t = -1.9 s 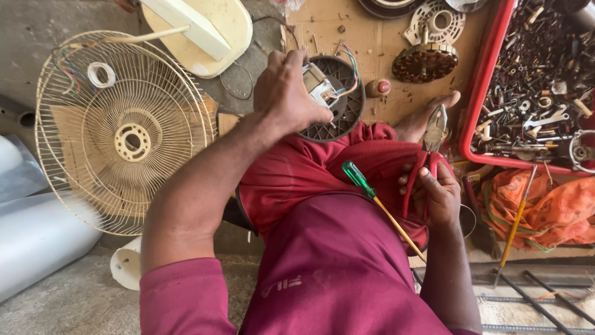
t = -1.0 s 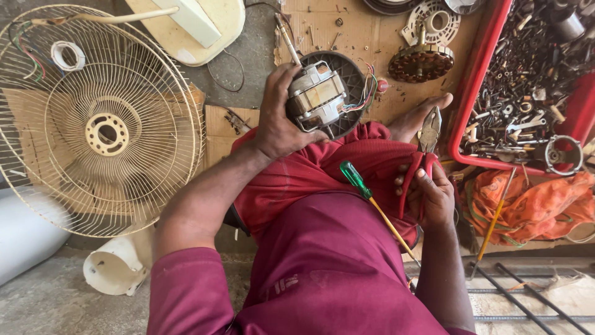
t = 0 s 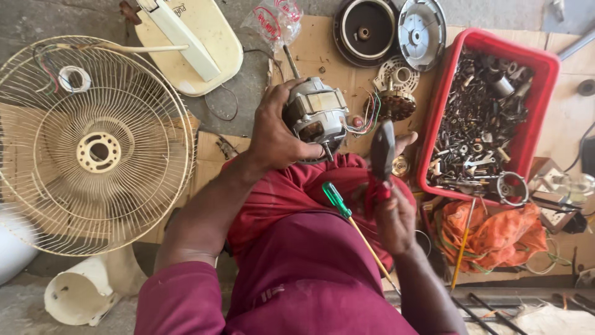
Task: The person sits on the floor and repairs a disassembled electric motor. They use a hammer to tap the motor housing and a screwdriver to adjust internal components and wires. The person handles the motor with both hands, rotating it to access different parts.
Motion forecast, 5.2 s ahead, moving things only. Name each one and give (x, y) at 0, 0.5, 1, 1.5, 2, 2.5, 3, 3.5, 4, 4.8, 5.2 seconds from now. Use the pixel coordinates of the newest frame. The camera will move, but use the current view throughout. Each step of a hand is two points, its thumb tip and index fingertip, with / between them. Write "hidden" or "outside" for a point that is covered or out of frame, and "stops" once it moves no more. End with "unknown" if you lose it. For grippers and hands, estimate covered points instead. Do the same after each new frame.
metal fan motor with shaft and wires: (316, 110) (318, 107) (313, 113) (312, 114) (311, 111) (311, 135) (312, 129) (302, 111) (292, 123) (297, 126) (302, 121)
red-handled pliers: (379, 181) (392, 184) (363, 168) (347, 166) (386, 191) (397, 181) (382, 184) (386, 183) (391, 182) (401, 172) (402, 174)
left hand: (320, 143)/(303, 79) (323, 143)/(302, 76) (317, 150)/(303, 82) (316, 155)/(304, 84) (312, 150)/(298, 84) (304, 165)/(302, 98) (312, 159)/(305, 89) (305, 149)/(288, 75) (293, 153)/(277, 86) (297, 154)/(289, 94) (259, 108)/(299, 87)
right hand: (396, 201)/(368, 180) (385, 194)/(367, 189) (367, 182)/(353, 185) (354, 180)/(346, 178) (363, 186)/(354, 176) (410, 201)/(375, 190) (385, 200)/(370, 207) (346, 190)/(345, 191) (404, 204)/(370, 188) (413, 183)/(376, 185) (412, 185)/(376, 187)

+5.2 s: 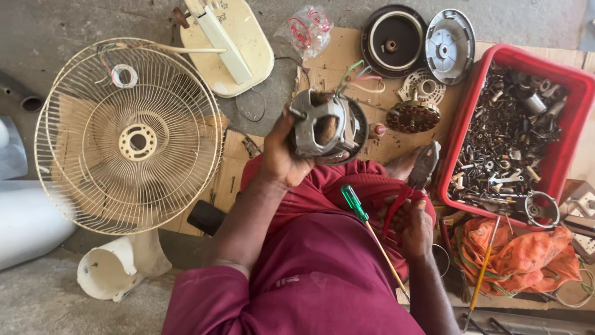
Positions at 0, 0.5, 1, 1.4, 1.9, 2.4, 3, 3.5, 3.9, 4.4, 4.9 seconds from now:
metal fan motor with shaft and wires: (321, 126) (315, 116) (325, 111) (322, 109) (328, 109) (321, 107) (320, 114) (324, 109) (324, 118) (323, 108) (319, 107)
red-handled pliers: (416, 189) (415, 187) (381, 148) (357, 145) (367, 169) (363, 159) (393, 171) (374, 157) (339, 162) (406, 170) (348, 169)
left hand: (283, 110)/(321, 94) (280, 97)/(314, 91) (308, 84)/(325, 92) (302, 85)/(316, 83) (309, 89)/(325, 92) (295, 87)/(317, 86) (293, 90)/(316, 84) (302, 86)/(328, 91) (306, 91)/(323, 94) (310, 87)/(315, 95) (306, 88)/(315, 90)
right hand: (425, 200)/(389, 200) (423, 198)/(395, 193) (408, 174)/(407, 132) (383, 171)/(369, 139) (359, 184)/(347, 177) (366, 204)/(369, 177) (382, 194)/(410, 146) (374, 174)/(397, 125) (368, 175)/(358, 144) (402, 178)/(385, 160) (371, 162)/(371, 136)

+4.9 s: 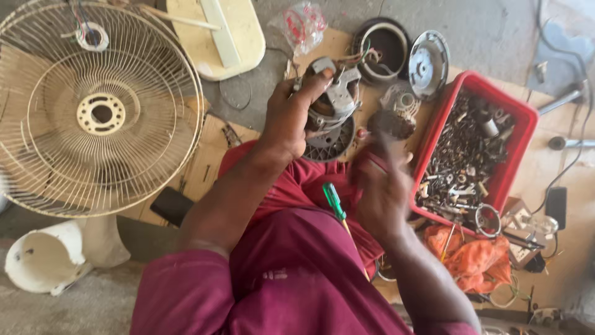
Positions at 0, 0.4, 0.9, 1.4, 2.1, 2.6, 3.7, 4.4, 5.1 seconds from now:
metal fan motor with shaft and wires: (330, 97) (323, 99) (318, 109) (329, 120) (333, 139) (340, 135) (350, 132) (324, 124) (319, 113)
red-handled pliers: (374, 156) (354, 149) (373, 241) (363, 231) stops
left hand: (323, 76)/(325, 80) (321, 78)/(315, 77) (271, 76)/(329, 80) (283, 90)/(343, 95) (305, 92)/(342, 107) (318, 90)/(354, 104) (314, 83)/(357, 97) (285, 90)/(338, 97) (280, 92)/(333, 97)
right hand: (383, 156)/(383, 131) (374, 161)/(362, 149) (384, 238)/(384, 239) (387, 175)/(382, 168) (369, 211)/(350, 189) (352, 192)/(339, 186) (481, 214)/(487, 194) (491, 217)/(491, 196) (385, 160)/(384, 156)

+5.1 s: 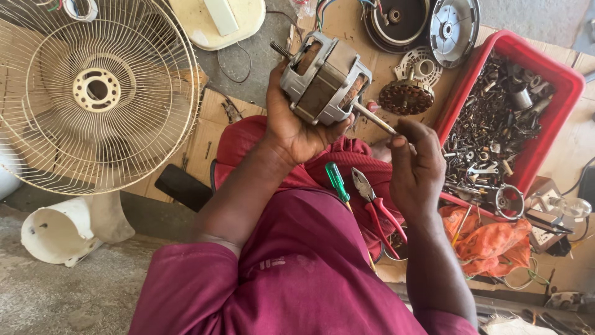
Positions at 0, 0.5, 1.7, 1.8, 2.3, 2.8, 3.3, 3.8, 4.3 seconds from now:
metal fan motor with shaft and wires: (324, 81) (322, 83) (309, 87) (302, 89) (303, 99) (293, 109) (308, 116) (253, 59) (288, 84)
left hand: (280, 58)/(341, 62) (278, 57)/(340, 62) (275, 49)/(329, 51) (270, 52)/(323, 50) (268, 55)/(315, 55) (257, 62)/(300, 64) (255, 71)/(289, 58) (281, 60)/(282, 39) (340, 105)/(329, 67)
right hand: (399, 136)/(398, 130) (398, 131)/(388, 135) (375, 160)/(359, 168) (370, 161)/(355, 171) (354, 168)/(346, 171) (404, 201)/(407, 201) (470, 221)/(451, 215) outside (580, 334)/outside

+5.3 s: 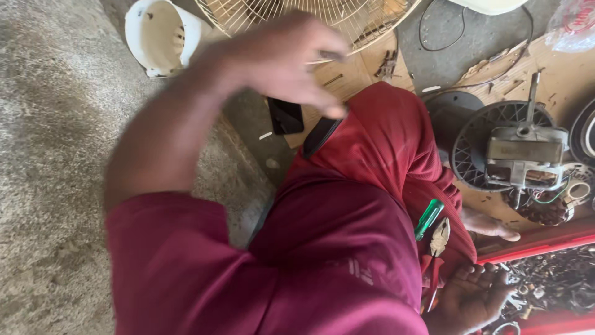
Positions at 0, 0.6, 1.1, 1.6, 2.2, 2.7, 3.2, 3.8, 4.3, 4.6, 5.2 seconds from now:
left hand: (345, 116)/(356, 58) (256, 159)/(252, 138) (382, 133)/(385, 139) (407, 144)/(401, 149) (411, 139)/(403, 149) (423, 159)/(408, 157) (447, 172)/(436, 171) (458, 231)/(447, 224) (506, 270)/(495, 269) outside outside
right hand: (513, 292)/(500, 280) (498, 298)/(488, 284) outside outside outside outside outside (585, 255)/(579, 247) (558, 251)/(549, 236) (540, 270)/(530, 244) outside

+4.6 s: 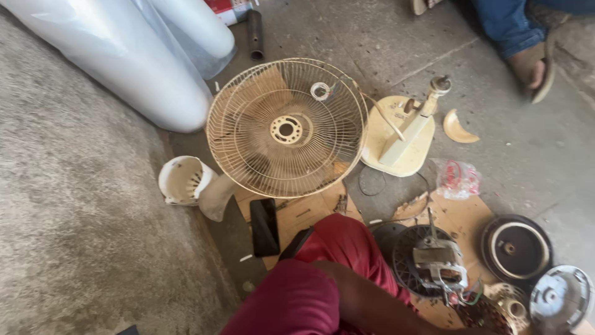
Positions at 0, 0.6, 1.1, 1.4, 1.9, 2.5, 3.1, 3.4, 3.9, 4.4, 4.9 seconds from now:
metal fan motor with shaft and wires: (439, 264) (439, 264) (439, 264) (439, 264) (451, 258) (485, 284) (484, 280) (484, 290) (484, 297) (506, 310) (481, 288)
left hand: (494, 309)/(502, 315) (586, 275)/(583, 265) (439, 214)/(418, 232) (419, 223)/(447, 284) (438, 231)/(465, 254) (495, 267)/(497, 274) (488, 276)/(490, 267) (490, 292)/(495, 273) (483, 334)/(488, 267) outside/(516, 270) (470, 318)/(486, 256)
right hand: (445, 270)/(439, 256) outside/(483, 314) outside outside outside outside outside outside outside outside/(482, 312) outside

